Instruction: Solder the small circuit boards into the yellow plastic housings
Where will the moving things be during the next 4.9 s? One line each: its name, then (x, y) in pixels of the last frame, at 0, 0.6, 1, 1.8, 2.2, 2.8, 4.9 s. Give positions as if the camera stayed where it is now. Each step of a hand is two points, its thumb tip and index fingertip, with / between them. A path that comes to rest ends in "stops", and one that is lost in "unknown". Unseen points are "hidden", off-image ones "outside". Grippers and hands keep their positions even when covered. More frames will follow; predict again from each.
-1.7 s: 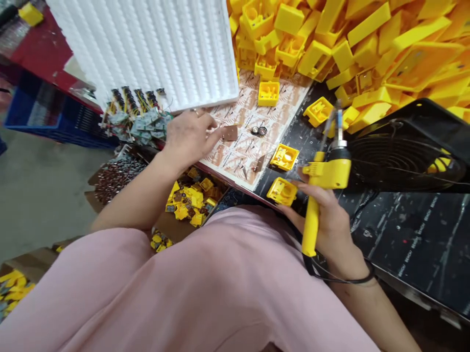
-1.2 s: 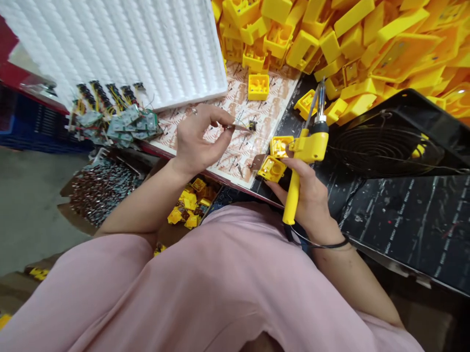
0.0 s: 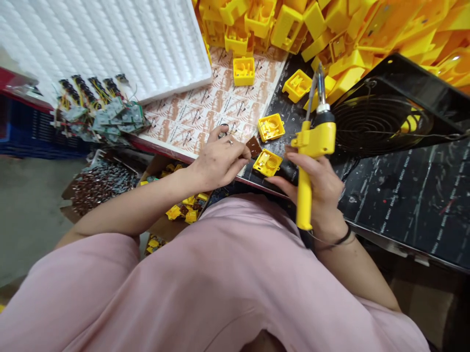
yellow soldering gun: (314, 145) (377, 193) (337, 204) (321, 203) (324, 200) (333, 192) hidden
yellow plastic housing: (267, 163) (267, 163) (267, 163) (267, 163) (267, 163) (267, 163) (202, 172)
left hand: (244, 158)/(245, 162) (257, 152)/(256, 157) (256, 156)/(253, 160) (253, 160)/(248, 163) (257, 159)/(252, 160) (249, 150)/(249, 154) (219, 181)/(223, 173)
right hand: (271, 178)/(285, 156) (408, 213)/(405, 175) (327, 208)/(360, 193) (313, 210)/(324, 214) (312, 208)/(326, 212) (330, 199)/(389, 187) unknown

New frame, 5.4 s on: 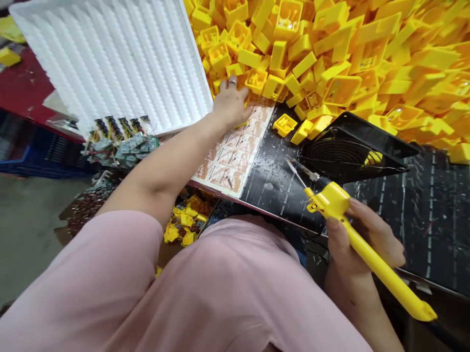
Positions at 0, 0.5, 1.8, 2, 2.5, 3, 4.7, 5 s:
yellow soldering gun: (335, 207) (338, 189) (306, 183) (301, 181) (287, 168) (301, 171) (300, 184) (334, 188)
yellow plastic housing: (241, 119) (243, 176) (240, 176) (242, 176) (249, 178) stops
yellow plastic housing: hidden (252, 155) (266, 182) stops
yellow plastic housing: hidden (271, 186) (286, 195) (282, 196) (282, 189) (288, 190) stops
left hand: (254, 108)/(248, 100) (245, 165)/(256, 169) (240, 187)/(247, 164) (239, 183)/(253, 168) (250, 185)/(264, 163) (164, 148)/(153, 144) (227, 161)/(229, 160) (230, 163)/(235, 166)
right hand: (323, 212)/(350, 202) (306, 205)/(315, 192) (282, 208)/(284, 190) (279, 207)/(278, 189) (272, 193)/(270, 173) (276, 193)/(279, 173) (286, 204)/(320, 166) (382, 207)/(354, 174)

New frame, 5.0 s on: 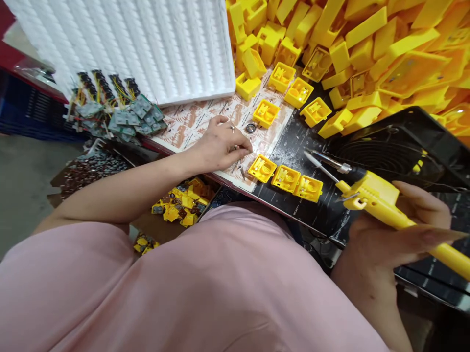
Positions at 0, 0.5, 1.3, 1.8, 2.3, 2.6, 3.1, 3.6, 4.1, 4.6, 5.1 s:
yellow soldering gun: (376, 200) (315, 205) (328, 205) (330, 205) (321, 209) (315, 212) (301, 212) (313, 214) (302, 212) (325, 210) (332, 167)
small wired circuit board: hidden hidden hidden (236, 164) (240, 175) (241, 178) (240, 178) (239, 178) (239, 178) (237, 175) (234, 172)
left hand: (245, 151)/(249, 154) (256, 157)/(252, 160) (257, 159)/(251, 160) (238, 138)/(230, 142) (249, 160)/(247, 164) (248, 163)/(248, 167) (250, 164)/(244, 166) (251, 163)/(243, 166) (245, 163)/(244, 164) (247, 162)/(244, 165) (246, 154)/(250, 144)
right hand: (450, 237)/(407, 187) (309, 211)/(327, 209) (315, 211)/(333, 213) (317, 208)/(346, 198) unknown

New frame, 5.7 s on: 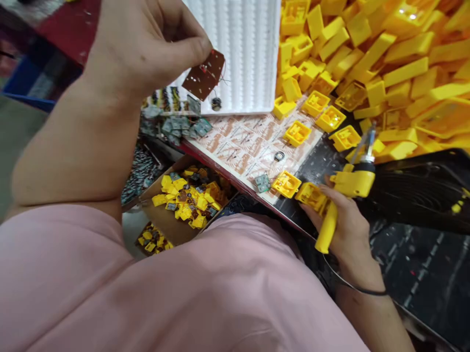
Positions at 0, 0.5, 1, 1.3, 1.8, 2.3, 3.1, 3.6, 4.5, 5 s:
yellow soldering gun: (349, 186) (349, 190) (349, 189) (358, 194) (368, 220) (379, 251) (372, 251) (373, 245) (383, 244) (399, 242)
small wired circuit board: (204, 74) (273, 153) (275, 155) (276, 157) hidden hidden hidden hidden hidden (290, 185)
small wired circuit board: (194, 104) hidden hidden hidden hidden hidden hidden hidden (263, 163) (263, 163)
left hand: (218, 46)/(217, 56) (264, 158)/(266, 163) (292, 152)/(281, 149) (297, 138)/(292, 139) (293, 176)/(290, 180) (294, 181)/(284, 183) (294, 182)/(285, 183) (299, 181)/(290, 184) (299, 178)/(291, 178) (310, 140)/(303, 128)
right hand: (302, 202)/(321, 184) (302, 202)/(321, 186) (300, 203)/(326, 186) (305, 203)/(329, 191) unknown

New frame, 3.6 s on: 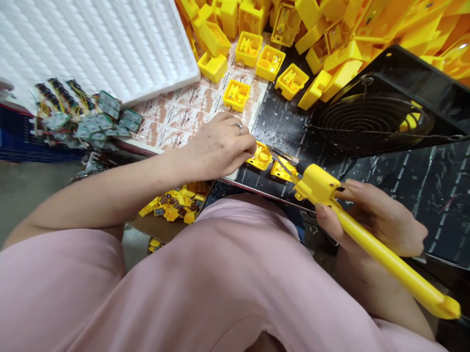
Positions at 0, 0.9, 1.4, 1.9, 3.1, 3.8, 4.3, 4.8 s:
yellow soldering gun: (322, 192) (334, 187) (343, 181) (341, 140) (338, 171) (317, 182) (304, 181) (324, 181)
yellow plastic housing: (236, 95) (236, 95) (237, 93) (264, 148) stops
small wired circuit board: hidden (197, 140) (197, 140) (198, 143) (225, 129) hidden hidden hidden
left hand: (249, 148)/(246, 154) (251, 144)/(247, 148) (250, 97)/(243, 85) (206, 129)/(205, 123) (234, 125)/(238, 126) (256, 133)/(256, 136) stops
right hand: (312, 199)/(350, 178) (316, 195)/(330, 196) (313, 204)/(368, 172) (305, 169)/(311, 143) (329, 183)/(363, 152) (303, 193)/(319, 192) (294, 189)/(303, 193) (306, 190)/(321, 192)

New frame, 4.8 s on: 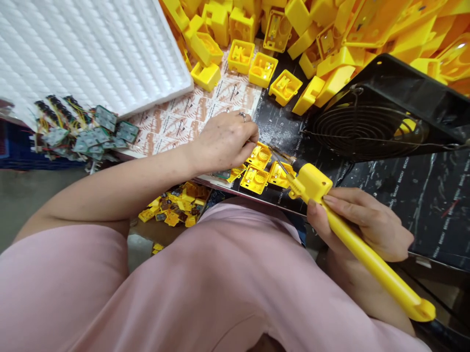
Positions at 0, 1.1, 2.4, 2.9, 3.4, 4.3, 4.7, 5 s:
yellow soldering gun: (317, 191) (304, 195) (324, 194) (346, 191) (366, 188) (285, 150) (304, 148) (298, 148)
yellow plastic housing: (280, 174) (280, 174) (280, 174) (280, 174) (280, 174) (259, 171) (266, 173) (269, 172)
yellow plastic housing: (206, 76) (206, 76) (206, 76) (206, 76) (206, 76) (214, 48) (234, 156) (221, 151)
left hand: (250, 142)/(249, 146) (242, 154)/(240, 157) (245, 151)/(242, 156) (245, 152)/(241, 156) (250, 183)/(266, 155) (229, 88)/(237, 72) (233, 146)/(244, 138) (222, 128)/(225, 120)
right hand: (300, 199)/(314, 203) (295, 205)/(308, 212) (310, 206)/(327, 193) unknown

